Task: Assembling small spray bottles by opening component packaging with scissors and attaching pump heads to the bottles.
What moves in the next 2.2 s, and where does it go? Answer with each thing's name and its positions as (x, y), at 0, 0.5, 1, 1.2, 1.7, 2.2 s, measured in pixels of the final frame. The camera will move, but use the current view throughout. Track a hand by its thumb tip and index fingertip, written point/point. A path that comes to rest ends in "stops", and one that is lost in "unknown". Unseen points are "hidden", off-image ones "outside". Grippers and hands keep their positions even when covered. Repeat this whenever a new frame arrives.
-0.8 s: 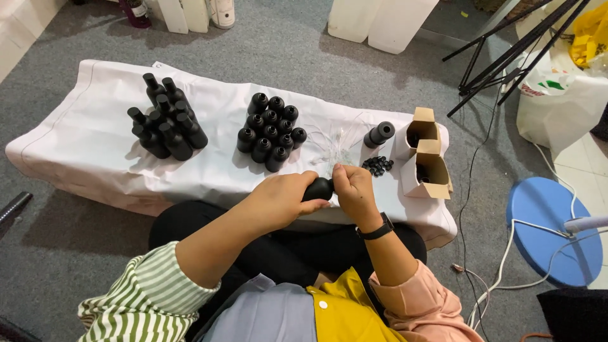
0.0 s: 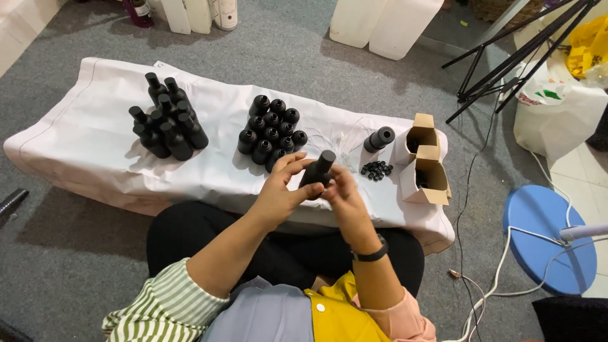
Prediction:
black capped bottle: (317, 173) (309, 190) (305, 192) (286, 183) (258, 179) (280, 175)
left hand: (326, 186)/(319, 161) (310, 164)/(322, 171) (303, 190)/(309, 171) (285, 185)/(281, 168) (267, 179)/(256, 168) (254, 174)/(269, 165)
right hand: (322, 186)/(322, 171) (320, 200)/(304, 190) (324, 191)/(310, 186) (305, 198)/(304, 184) (253, 200)/(255, 171) (276, 202)/(260, 154)

